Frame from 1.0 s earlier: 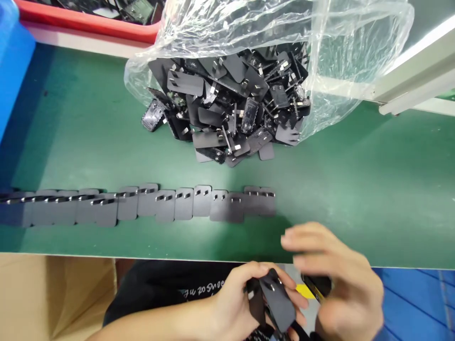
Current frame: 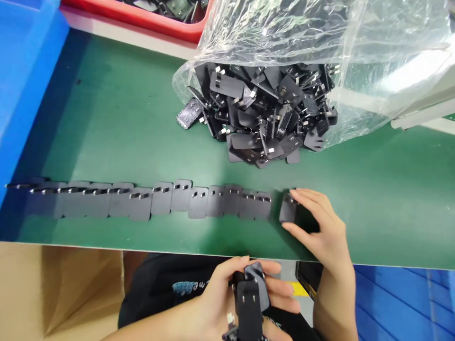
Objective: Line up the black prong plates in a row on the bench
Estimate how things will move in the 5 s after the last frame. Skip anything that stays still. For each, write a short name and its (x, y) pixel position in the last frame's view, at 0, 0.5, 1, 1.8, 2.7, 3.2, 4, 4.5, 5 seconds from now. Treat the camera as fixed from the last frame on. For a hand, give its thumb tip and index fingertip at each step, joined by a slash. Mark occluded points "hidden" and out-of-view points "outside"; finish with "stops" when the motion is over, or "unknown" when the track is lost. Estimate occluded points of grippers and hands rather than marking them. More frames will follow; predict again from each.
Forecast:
bunch of black prong plates: (249, 305) (220, 305) (181, 306) (138, 312) (105, 311) (74, 320) (37, 323) (19, 328) (9, 334)
black prong plate: (289, 207) (259, 210) (240, 220) stops
black prong plate: hidden hidden hidden hidden hidden hidden (95, 230) (104, 220) (96, 185)
left hand: (248, 256)/(276, 270) (226, 256)/(252, 268) (187, 263)/(211, 269) (138, 273)/(167, 270) (99, 291)/(136, 276) (67, 300)/(104, 285) (37, 294)/(73, 284) (16, 302)/(50, 288) (12, 302)/(42, 292)
right hand: (285, 228)/(292, 198) (250, 223)/(250, 190) (220, 253)/(222, 208) outside/(155, 297) outside/(101, 323) (178, 208)/(169, 191) (92, 231)/(98, 200) (87, 220)/(119, 224) (108, 185)/(79, 177)

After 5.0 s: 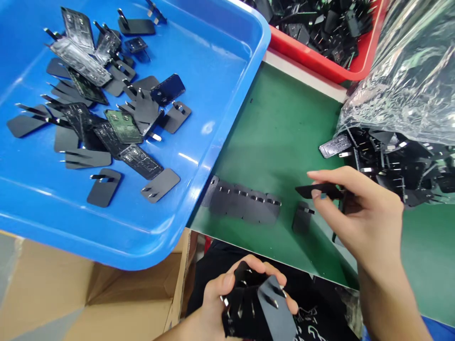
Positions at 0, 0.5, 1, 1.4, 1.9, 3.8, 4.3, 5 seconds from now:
bunch of black prong plates: (257, 305) (251, 307) (250, 301) (246, 292) (240, 258) (355, 222) outside hidden
black prong plate: (378, 245) (378, 245) (378, 245) (378, 245) (378, 245) (378, 245) (385, 247) (395, 249)
black prong plate: (320, 191) (329, 185) hidden hidden hidden hidden hidden hidden
black prong plate: hidden hidden hidden hidden hidden (215, 261) (221, 236) (227, 211)
left hand: (232, 275)/(260, 273) (226, 282)/(252, 275) (224, 280)/(251, 275) (224, 275)/(252, 272) (218, 259)/(245, 253) (317, 226)/(336, 180) unknown
right hand: (316, 192)/(309, 182) (315, 197)/(305, 178) (242, 216)/(261, 193) (250, 204)/(262, 201) (256, 205)/(263, 208) (425, 204)/(364, 181) unknown

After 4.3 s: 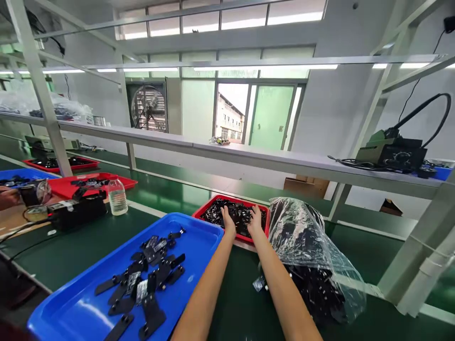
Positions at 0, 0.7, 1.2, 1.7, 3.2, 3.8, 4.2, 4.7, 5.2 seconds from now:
black prong plate: outside outside outside outside hidden hidden outside outside (287, 329)
black prong plate: hidden outside outside outside hidden hidden outside outside (271, 328)
black prong plate: (195, 328) (200, 321) (202, 326) outside hidden hidden outside (258, 335) (256, 320)
black prong plate: hidden hidden (194, 321) outside outside outside outside (242, 337) (240, 320)
left hand: (232, 200)/(229, 199) outside/(205, 340) outside/(202, 334) outside outside outside (259, 326)/outside (257, 300)/(288, 323) (256, 290)/(275, 310)
right hand: (251, 203)/(250, 203) outside outside outside outside outside outside outside/(289, 326) outside/(269, 309)

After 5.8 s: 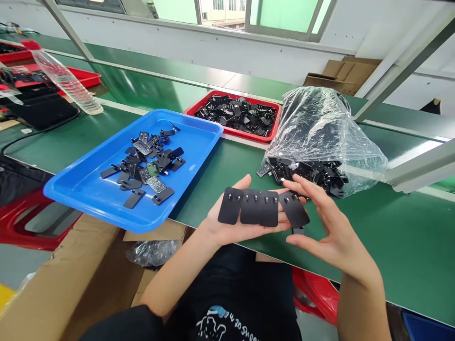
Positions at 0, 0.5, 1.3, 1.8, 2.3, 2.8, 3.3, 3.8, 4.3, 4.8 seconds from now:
black prong plate: (299, 232) (299, 232) (299, 232) (299, 232) (299, 232) (299, 232) (298, 238) (303, 232) (302, 240) (293, 224)
black prong plate: (294, 209) (287, 211) (262, 204) (263, 204) (264, 203) (256, 190) hidden hidden hidden hidden
black prong plate: (268, 208) (269, 210) (247, 209) (246, 210) (246, 211) (240, 199) hidden hidden hidden hidden
black prong plate: (250, 207) (250, 208) (247, 71) hidden hidden hidden hidden hidden hidden hidden
black prong plate: (230, 206) (231, 207) (214, 208) (232, 214) (221, 214) (216, 204) (168, 169) hidden hidden hidden
left hand: (254, 176)/(294, 190) (254, 178)/(293, 193) (232, 182)/(267, 190) (237, 185)/(263, 182) (227, 175)/(270, 185) (219, 168)/(262, 173) (173, 156)/(180, 153) (255, 220)/(267, 216) (284, 234)/(289, 235) (296, 229)/(304, 252)
right hand: (284, 234)/(297, 181) (272, 233)/(292, 182) (253, 106)/(276, 37) (222, 228)/(214, 208) unknown

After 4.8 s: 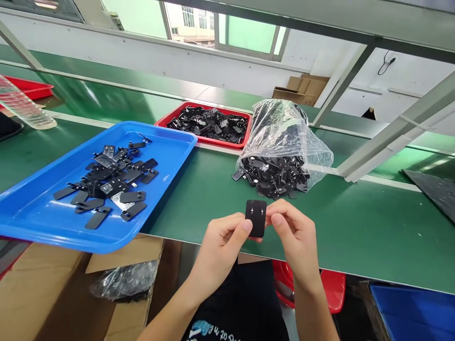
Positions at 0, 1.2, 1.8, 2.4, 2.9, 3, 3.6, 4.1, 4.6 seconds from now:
black prong plate: hidden hidden hidden hidden hidden hidden (259, 204) (262, 205) (247, 225)
left hand: (254, 220)/(265, 239) (264, 185)/(263, 181) (253, 164)/(258, 156) (257, 167)/(255, 152) (258, 171)/(256, 161) (258, 175)/(256, 165) (238, 206)/(238, 190) (219, 217)/(223, 210) (224, 238)/(227, 221)
right hand: (268, 215)/(263, 220) (273, 205)/(268, 204) (270, 163)/(266, 161) (265, 164)/(267, 156) (265, 167)/(270, 160) (266, 170)/(271, 162) (263, 205)/(264, 193) (255, 230)/(253, 222) (249, 240)/(247, 225)

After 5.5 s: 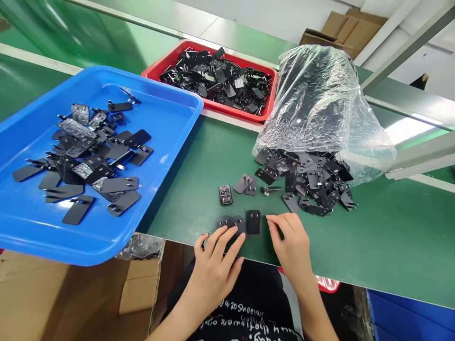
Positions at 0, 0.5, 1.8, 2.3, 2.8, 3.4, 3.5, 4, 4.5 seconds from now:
black prong plate: (224, 226) (201, 219) (189, 217) (195, 223) (196, 223) (192, 219) (188, 218) (188, 212) (186, 212)
black prong plate: (238, 225) (215, 224) (204, 226) (208, 227) (210, 225) (205, 218) (202, 218) (201, 215) (199, 215)
black prong plate: (253, 222) (251, 218) (220, 227) (222, 230) (223, 227) (219, 221) (216, 219) (214, 220) (213, 217)
black prong plate: (225, 194) (225, 194) (225, 194) (233, 229) (235, 229) (235, 226) (231, 225) (227, 226) (227, 224)
black prong plate: (250, 186) (250, 186) (250, 186) (250, 186) (244, 211) (251, 204) (248, 204) (238, 229) (238, 227)
black prong plate: (242, 184) (242, 184) (242, 184) (242, 184) (242, 184) (242, 184) (242, 184) (242, 184) (256, 204)
left hand: (237, 253)/(245, 237) (210, 244)/(219, 237) (209, 250)/(214, 237) (220, 259)/(224, 243) (226, 255)/(232, 242) (226, 248)/(233, 237) (222, 247)/(230, 236) (212, 244)/(222, 235) (233, 253)/(242, 242)
right hand: (271, 221)/(264, 217) (256, 225)/(252, 228) (246, 218)/(241, 212) (246, 231)/(237, 221) (249, 221)/(242, 217) (242, 225)/(252, 212) (241, 213)/(253, 201) (244, 237)/(240, 225) (274, 225)/(255, 214)

